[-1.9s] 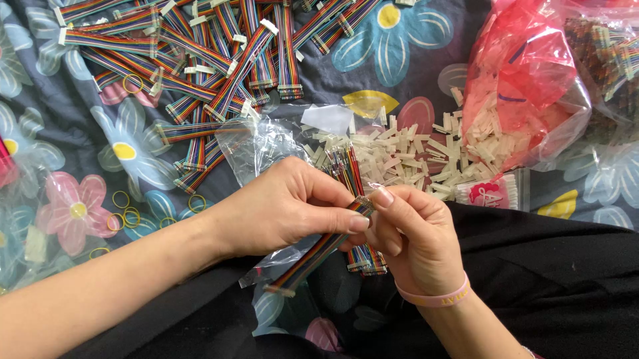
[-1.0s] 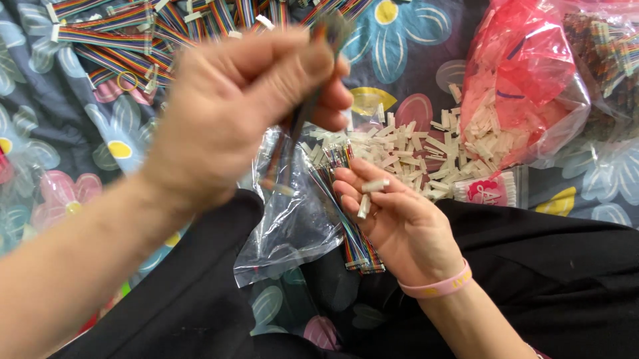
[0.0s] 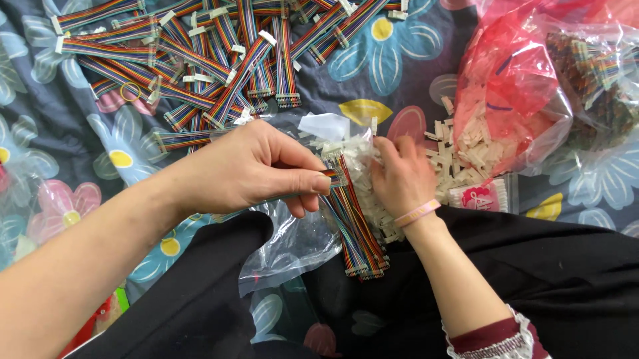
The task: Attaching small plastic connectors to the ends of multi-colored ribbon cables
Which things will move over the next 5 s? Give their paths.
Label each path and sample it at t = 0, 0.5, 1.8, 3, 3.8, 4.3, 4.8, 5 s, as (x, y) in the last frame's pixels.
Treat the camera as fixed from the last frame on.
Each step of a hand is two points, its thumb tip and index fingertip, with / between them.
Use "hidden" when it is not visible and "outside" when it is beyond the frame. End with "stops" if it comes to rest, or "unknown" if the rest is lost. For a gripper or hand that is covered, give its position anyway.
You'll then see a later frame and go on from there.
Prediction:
rainbow ribbon cable: (321, 176) (334, 178) (344, 213) (348, 214) (291, 229) (289, 233) (294, 234) (289, 239)
handful of white plastic connectors: (417, 181) (437, 171) (390, 224) (387, 218) (390, 225) stops
small white plastic connector: hidden hidden (360, 201) (352, 204) (352, 221) (351, 225) stops
left hand: (328, 187)/(326, 205) (343, 190)/(335, 213) (360, 221)/(357, 238) (353, 221)/(350, 240) (340, 230)/(331, 243) (337, 235)/(329, 246) (338, 236)/(331, 249) (337, 241)/(328, 254)
right hand: (367, 160)/(377, 143) (443, 140)/(439, 143) (368, 206)/(350, 191) (365, 222)/(342, 197) (360, 224)/(342, 211) (355, 229)/(344, 221) stops

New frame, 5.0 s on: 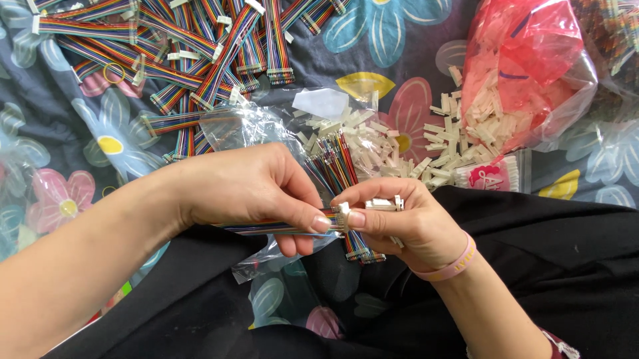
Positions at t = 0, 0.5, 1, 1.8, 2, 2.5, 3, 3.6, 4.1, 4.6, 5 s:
rainbow ribbon cable: (277, 228) (274, 226) (273, 228) (271, 227) (270, 229) (275, 225) (282, 228) (276, 232) (277, 228) (282, 228) (291, 226)
handful of white plastic connectors: (385, 210) (383, 210) (384, 210) (383, 212) (381, 213) (383, 209) (383, 209) (381, 212) (380, 211) (379, 210) (370, 212)
small white plastic connector: (343, 214) (342, 215) (343, 215) (342, 219) (341, 219) (342, 216) (340, 215) (339, 217) (339, 218) (337, 214) (330, 209)
left hand: (327, 231)/(319, 244) (326, 230)/(315, 246) (325, 232)/(315, 249) (320, 232)/(310, 250) (319, 234)/(309, 249) (327, 225)/(319, 243) (326, 229)/(317, 244) (323, 234)/(317, 247) (326, 226)/(317, 240) (323, 224)/(314, 238) (323, 216)/(311, 237)
right hand: (350, 217)/(338, 209) (349, 217)/(338, 208) (350, 218)/(339, 210) (349, 223)/(338, 213) (348, 222)/(337, 213) (351, 216)/(337, 208) (348, 215)/(336, 206) (344, 216)/(334, 209) (345, 216)/(334, 210) (340, 211)/(333, 206) (329, 210)/(328, 203)

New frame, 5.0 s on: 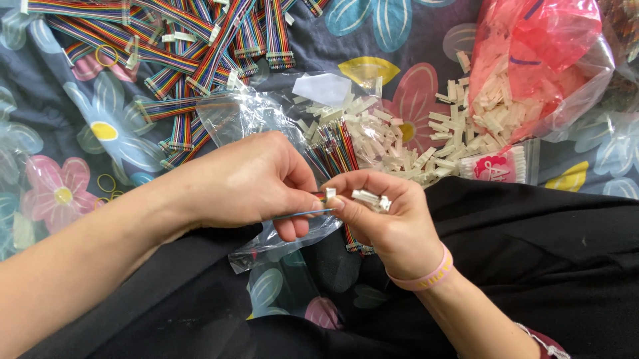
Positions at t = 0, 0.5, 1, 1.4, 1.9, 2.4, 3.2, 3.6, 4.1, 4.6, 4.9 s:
rainbow ribbon cable: (290, 214) (310, 200) (290, 210) (299, 176) (331, 162) (320, 180) (231, 32) hidden hidden hidden hidden
rainbow ribbon cable: hidden hidden hidden hidden hidden hidden hidden hidden hidden (354, 117) (332, 114)
handful of white plastic connectors: (371, 200) (381, 196) (366, 203) (378, 180) (386, 175) (396, 179) (410, 166) (421, 183) (412, 193) (403, 204) (397, 210)
small white plastic connector: (330, 196) (339, 191) (325, 198) (340, 178) (351, 168) (363, 173) (314, 31) hidden hidden hidden hidden
left hand: (322, 204)/(310, 226) (322, 199)/(304, 227) (311, 212)/(306, 229) (323, 190)/(306, 193) (363, 173)/(350, 160) (346, 198)/(329, 202) (279, 70)/(284, 36) (332, 180)/(327, 180) (323, 177)/(323, 180) (304, 80)/(312, 57) (362, 150)/(365, 152)
right hand: (329, 198)/(328, 191) (337, 193)/(339, 184) (323, 203)/(320, 194) (338, 181)/(334, 169) (350, 167)/(340, 160) (362, 169)/(356, 158) (374, 146)/(368, 175) (423, 118)/(382, 145) (365, 175)/(365, 189) (371, 189)/(361, 195) (386, 156)/(355, 188)

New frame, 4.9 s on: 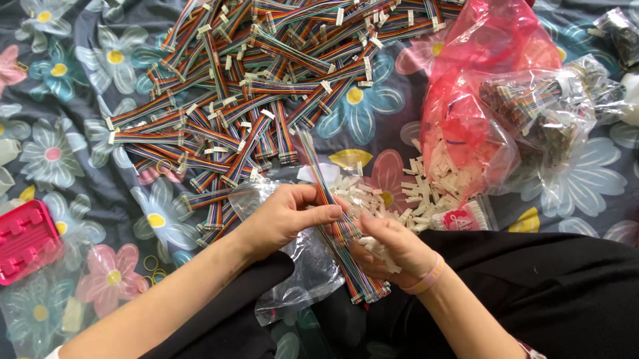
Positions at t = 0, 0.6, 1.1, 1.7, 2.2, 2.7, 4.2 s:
rainbow ribbon cable: (323, 189) (331, 173) (315, 179) (316, 184) (316, 177) (304, 185) (316, 255)
handful of white plastic connectors: (377, 251) hidden hidden hidden hidden hidden (374, 223)
left hand: (343, 209)/(347, 211) (348, 220)/(358, 208) (321, 167)/(329, 175) (324, 176)/(332, 182) (335, 188)/(342, 195) (304, 158)/(310, 165) (343, 234)/(343, 241)
right hand: (363, 213)/(346, 238) (340, 226)/(350, 250) (338, 235)/(319, 239) (331, 235)/(314, 240) (334, 233)/(333, 258) (327, 243)/(308, 247) (345, 221)/(348, 215)

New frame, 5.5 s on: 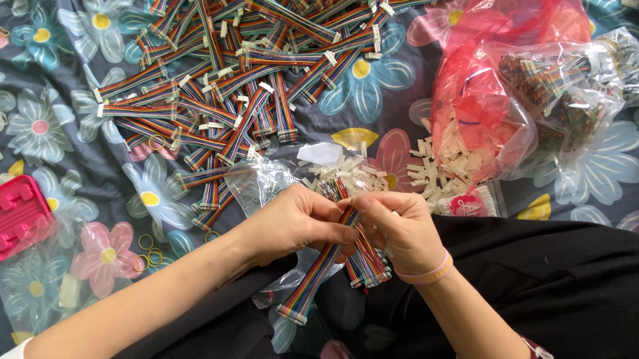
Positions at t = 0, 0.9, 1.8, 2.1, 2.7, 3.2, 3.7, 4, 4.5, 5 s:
rainbow ribbon cable: (319, 263) (317, 268) (316, 266) (312, 267) (311, 245) stops
handful of white plastic connectors: hidden (387, 240) (383, 242) (380, 241) (379, 222) (387, 233) (387, 235) stops
left hand: (359, 238)/(349, 238) (359, 232)/(362, 234) (360, 233)/(364, 238) (359, 228)/(363, 233) (364, 203)/(367, 208) (361, 206)/(367, 211) (359, 208)/(363, 213) (356, 201)/(362, 203) (357, 198)/(362, 199) (356, 201)/(362, 204)
right hand: (360, 197)/(349, 199) (361, 189)/(346, 201) (364, 192)/(348, 206) (364, 190)/(338, 205) (378, 185)/(367, 205) (381, 184)/(367, 204) (378, 185)/(369, 213) (376, 190)/(365, 204) (377, 190)/(360, 199) (377, 187)/(369, 197)

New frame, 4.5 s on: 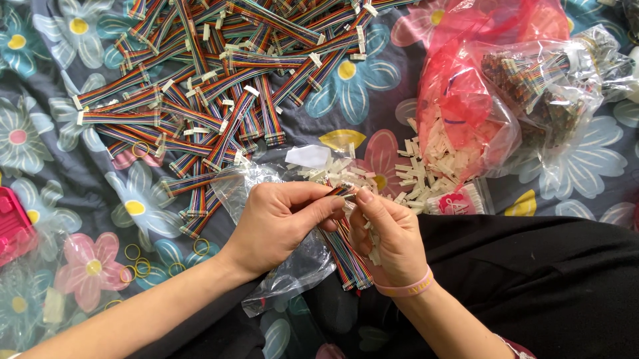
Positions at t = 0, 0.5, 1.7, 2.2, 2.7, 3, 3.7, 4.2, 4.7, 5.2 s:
rainbow ribbon cable: (300, 241) (299, 246) (301, 245) (301, 240) (301, 242) (301, 243) (304, 247) (296, 263) (297, 262) (294, 253)
handful of white plastic connectors: (372, 241) (374, 240) hidden hidden hidden hidden (374, 237) (370, 237) (368, 229) (369, 242)
left hand: (343, 201)/(348, 202) (342, 205)/(349, 207) (343, 205)/(348, 206) (339, 201)/(344, 204) (341, 201)/(344, 202) (340, 203)/(345, 203) (338, 210)/(343, 212) (347, 227)/(351, 234) (344, 233)/(349, 240) (340, 226)/(347, 235)
right hand: (364, 192)/(347, 201) (363, 189)/(356, 200) (360, 195)/(354, 196) (358, 197)/(353, 195) (358, 196)/(352, 197) (357, 195)/(351, 195) (361, 189)/(350, 199) (349, 202)/(348, 211) (363, 202)/(332, 181) (348, 214)/(339, 211)

